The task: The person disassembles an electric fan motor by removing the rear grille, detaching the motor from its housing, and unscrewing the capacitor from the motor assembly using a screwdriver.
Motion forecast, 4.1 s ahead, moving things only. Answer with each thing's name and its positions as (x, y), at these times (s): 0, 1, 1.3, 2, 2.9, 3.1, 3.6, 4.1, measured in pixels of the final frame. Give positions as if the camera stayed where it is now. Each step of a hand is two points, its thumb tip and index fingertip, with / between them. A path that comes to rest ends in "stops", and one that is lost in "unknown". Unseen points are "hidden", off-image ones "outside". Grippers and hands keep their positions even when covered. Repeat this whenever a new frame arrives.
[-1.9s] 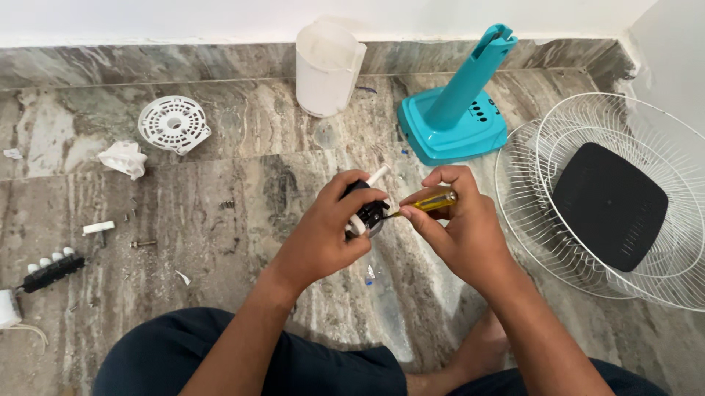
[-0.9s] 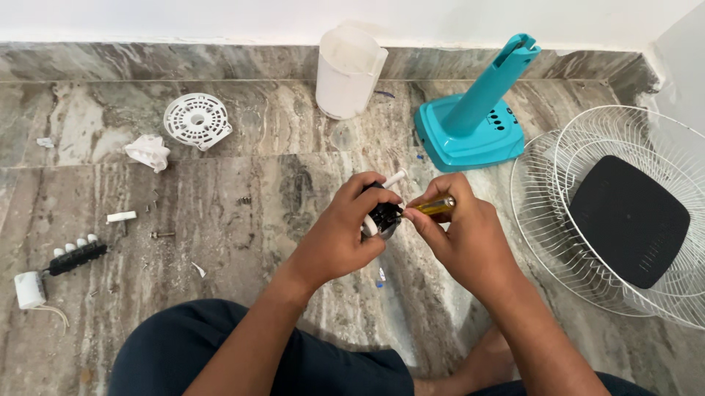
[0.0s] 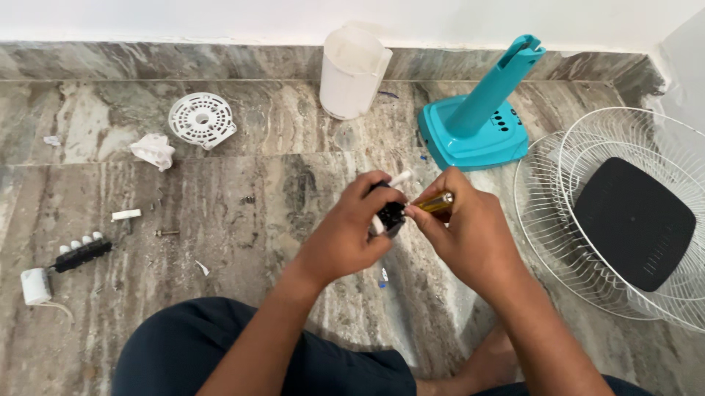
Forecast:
right hand: (408, 213)/(431, 199) (411, 214)/(438, 207) (406, 214)/(445, 205) (427, 213)/(448, 176) (420, 214)/(438, 187) (419, 212)/(426, 176) (421, 213)/(427, 181) (421, 210)/(426, 176)

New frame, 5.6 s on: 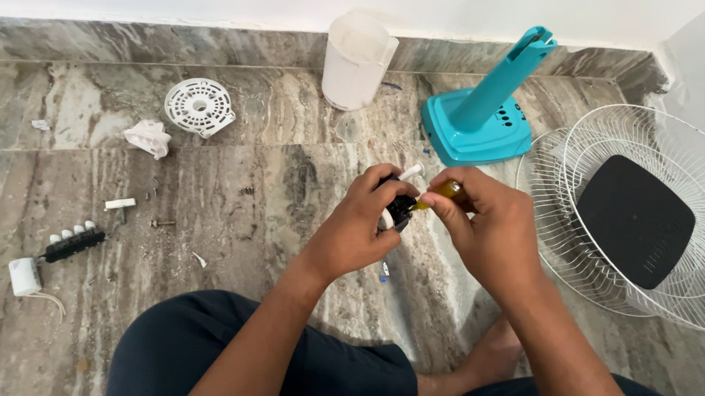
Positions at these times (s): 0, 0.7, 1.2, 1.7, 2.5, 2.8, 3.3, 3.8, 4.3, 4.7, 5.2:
left hand: (393, 232)/(413, 193) (389, 229)/(407, 193) (388, 225)/(396, 187) (396, 234)/(410, 195) (391, 233)/(408, 193) (399, 236)/(415, 199) stops
right hand: (423, 200)/(436, 184) (410, 203)/(432, 191) (420, 198)/(433, 157) (425, 193)/(449, 166) (423, 199)/(445, 169) (425, 192)/(438, 163) (432, 197)/(429, 162) (445, 191)/(439, 160) (450, 191)/(447, 165) stops

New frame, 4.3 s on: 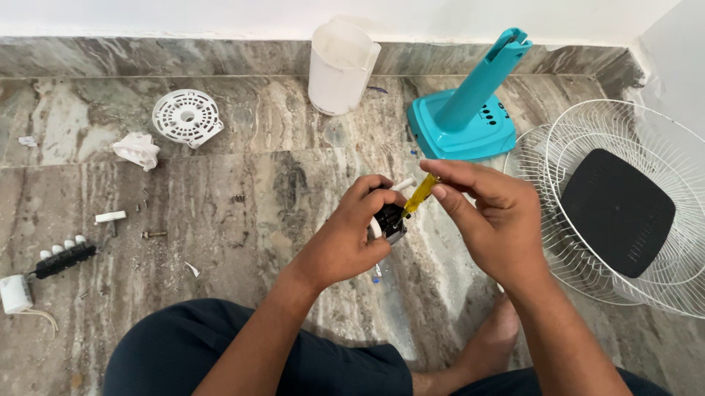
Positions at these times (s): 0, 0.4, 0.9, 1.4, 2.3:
right hand: (437, 193)/(433, 168) (430, 191)/(431, 169) (433, 192)/(434, 173) (432, 196)/(433, 181) (421, 209)/(425, 178)

